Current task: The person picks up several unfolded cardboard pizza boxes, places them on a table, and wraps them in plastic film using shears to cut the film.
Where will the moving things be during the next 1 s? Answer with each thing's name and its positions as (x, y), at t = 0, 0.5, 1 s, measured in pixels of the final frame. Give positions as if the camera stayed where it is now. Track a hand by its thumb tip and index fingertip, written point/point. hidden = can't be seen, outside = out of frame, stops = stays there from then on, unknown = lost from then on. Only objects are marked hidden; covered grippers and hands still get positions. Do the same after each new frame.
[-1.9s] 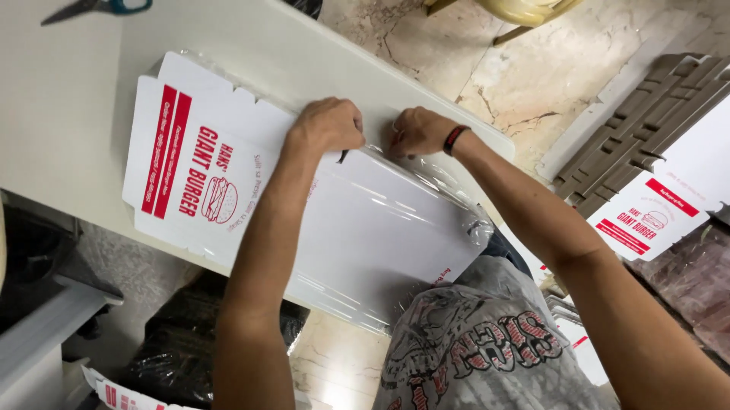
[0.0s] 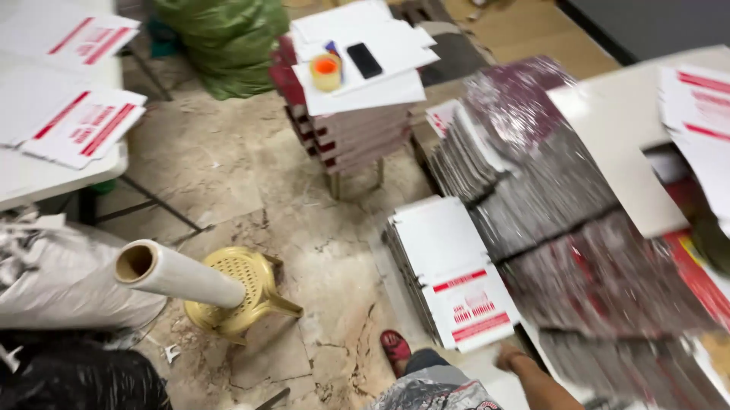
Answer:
right hand: (486, 357)/(496, 352) (394, 210)/(401, 208) (341, 72)/(368, 69)

